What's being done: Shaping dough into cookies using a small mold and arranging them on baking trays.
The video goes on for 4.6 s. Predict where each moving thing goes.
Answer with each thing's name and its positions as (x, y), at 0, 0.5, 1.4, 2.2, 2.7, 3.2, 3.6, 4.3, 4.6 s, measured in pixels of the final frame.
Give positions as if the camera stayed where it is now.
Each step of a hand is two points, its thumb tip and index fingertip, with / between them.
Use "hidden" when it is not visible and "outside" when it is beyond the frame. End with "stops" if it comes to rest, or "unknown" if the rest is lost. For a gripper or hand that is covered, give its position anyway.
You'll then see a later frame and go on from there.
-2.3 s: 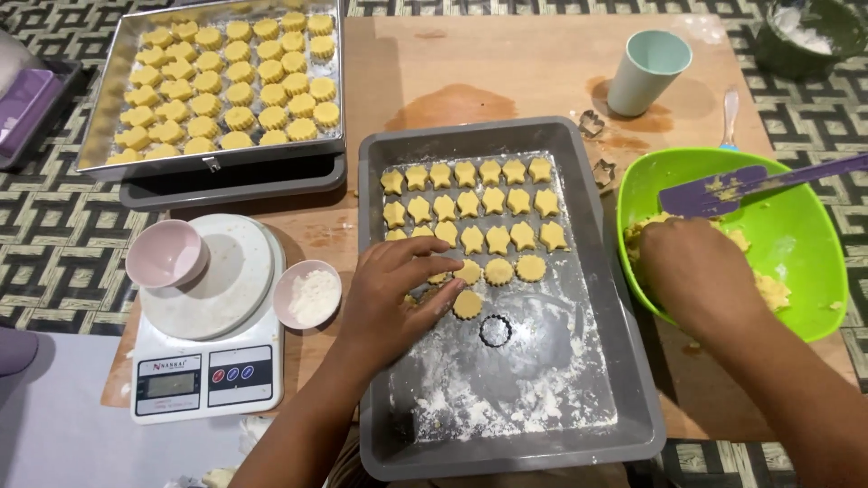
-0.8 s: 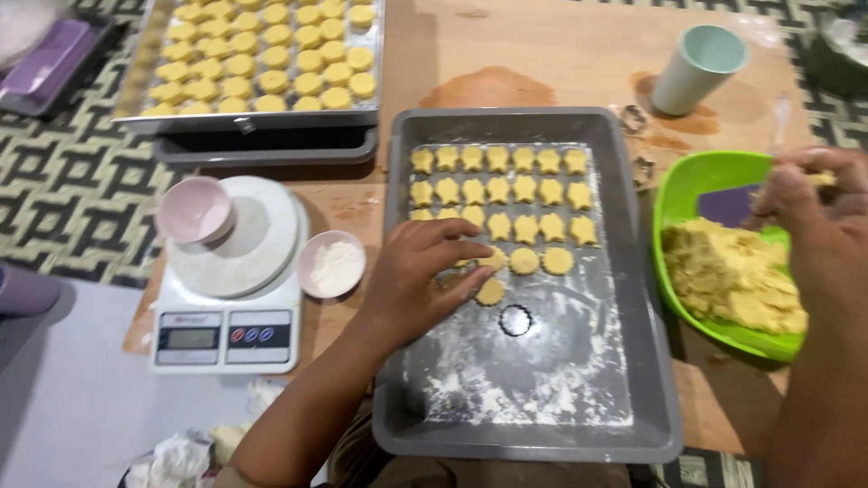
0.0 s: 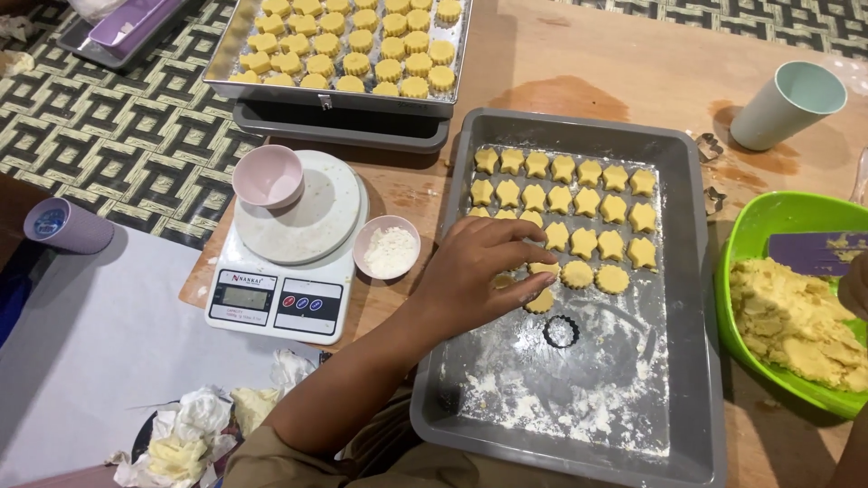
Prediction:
lump of yellow dough: hidden hidden outside outside (577, 306) (574, 309) (571, 316) (566, 327) (564, 328)

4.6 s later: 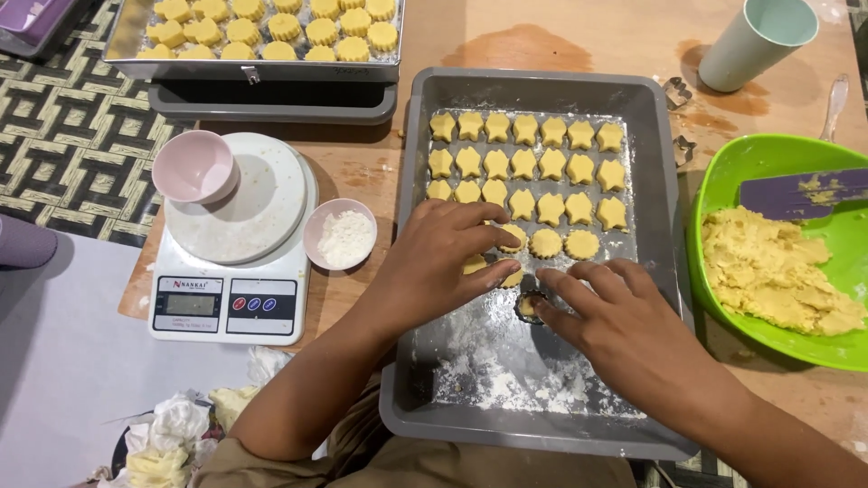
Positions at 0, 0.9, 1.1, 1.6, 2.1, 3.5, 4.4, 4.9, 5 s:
small pinch of yellow dough: hidden hidden hidden hidden hidden hidden (801, 160) outside outside
right hand: (581, 334)/(541, 296) (604, 323)/(536, 296) (594, 333)/(535, 299) (599, 336)/(547, 301) (602, 332)/(545, 308) (707, 237)/(704, 202) (818, 167)/(812, 146) outside outside

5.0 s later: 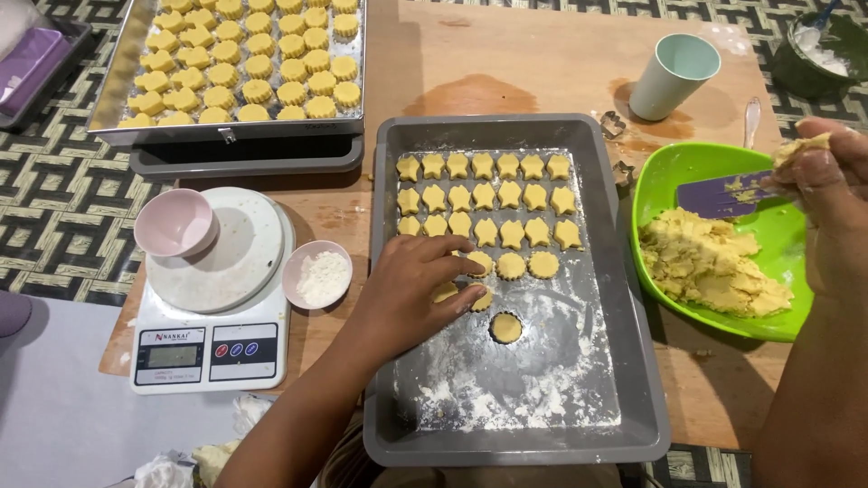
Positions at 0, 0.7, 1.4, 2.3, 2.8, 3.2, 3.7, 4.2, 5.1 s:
small pinch of yellow dough: (803, 149) (802, 182) (739, 192) hidden hidden (715, 212) hidden hidden hidden
right hand: (816, 160)/(822, 135) (865, 170)/(814, 130) (765, 184)/(776, 156) (685, 262)/(692, 240) (708, 214)/(695, 195) (707, 231)/(703, 207) (680, 259)/(671, 230) (696, 231)/(696, 218) (704, 231)/(686, 205)

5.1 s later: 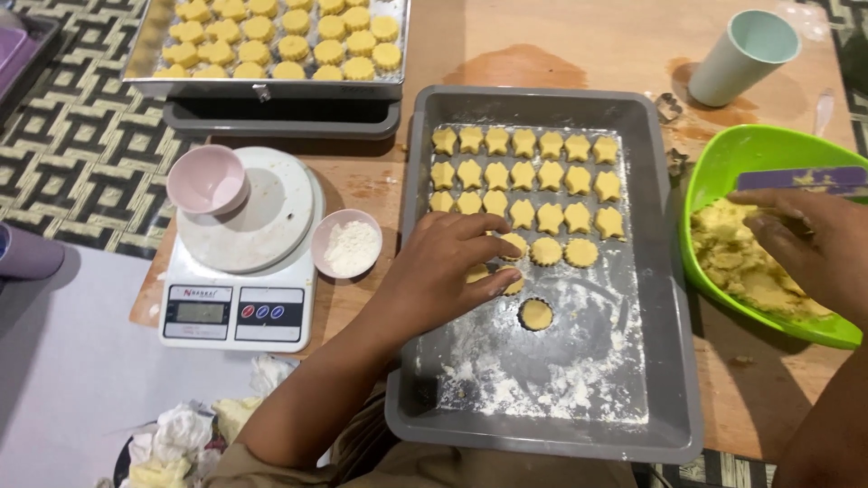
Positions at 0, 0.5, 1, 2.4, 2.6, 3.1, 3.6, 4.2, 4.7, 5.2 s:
small pinch of yellow dough: hidden hidden (773, 211) hidden (748, 216) (540, 317) (550, 316) (546, 314) (541, 317) (539, 317)
left hand: (514, 277)/(511, 259) (512, 279)/(511, 260) (514, 282)/(515, 263) (516, 282)/(515, 263) (513, 281)/(511, 262) (483, 338)/(487, 317) (477, 335)/(482, 318) stops
right hand: (761, 225)/(744, 196) (784, 217)/(761, 210) (788, 207)/(774, 192) (743, 240)/(740, 233) (772, 210)/(754, 200) (551, 326)/(536, 303) (608, 332)/(551, 293) (615, 347)/(557, 324) (621, 339)/(552, 310) (597, 317)/(565, 288)

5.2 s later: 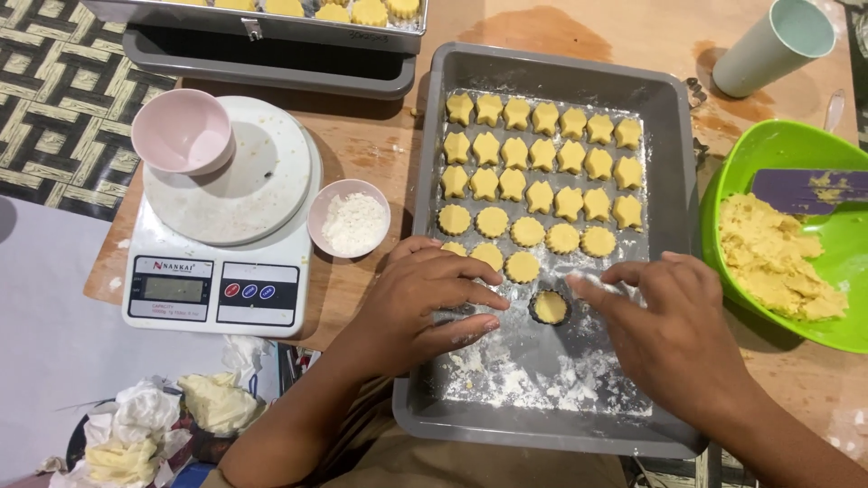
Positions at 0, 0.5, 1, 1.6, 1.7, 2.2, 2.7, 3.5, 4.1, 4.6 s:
left hand: (492, 327)/(501, 310) (492, 329)/(501, 312) (491, 329)/(500, 312) (491, 332)/(498, 314) (489, 333)/(497, 314) (482, 337)/(488, 323) (481, 338)/(492, 322) (486, 333)/(495, 316) stops
right hand: (608, 311)/(579, 279) (589, 327)/(584, 302) (577, 330)/(563, 284) (559, 381)/(558, 308) (558, 379)/(553, 306) (568, 340)/(558, 291) (553, 321)/(551, 294) (566, 298)/(553, 267) (566, 296)/(560, 275) (562, 299)/(560, 280)

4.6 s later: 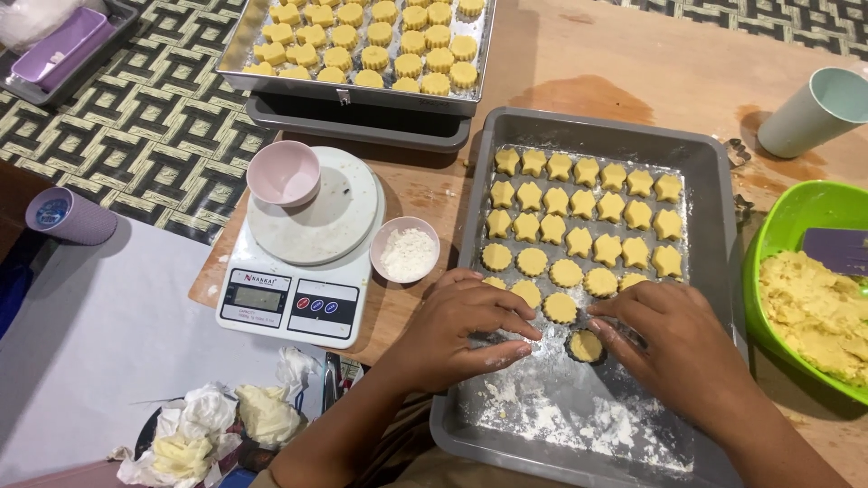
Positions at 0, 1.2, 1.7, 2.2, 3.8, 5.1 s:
silver metal tray of cookies: (364, 39) (364, 39) (384, 9) outside (607, 78) (607, 78)
empty grey plastic tray: (357, 125) (357, 125) (357, 125) (357, 125) (406, 62) (393, 47)
left hand: (523, 355)/(532, 340) (274, 25)/outside (274, 5)/(272, 30) outside (321, 40)/(307, 19) (297, 36)/(283, 33)
right hand: (600, 333)/(599, 315) (550, 61)/(553, 41) (506, 40)/(508, 45) (660, 30)/(653, 28) (651, 29)/(656, 13) (555, 180)/(546, 187)

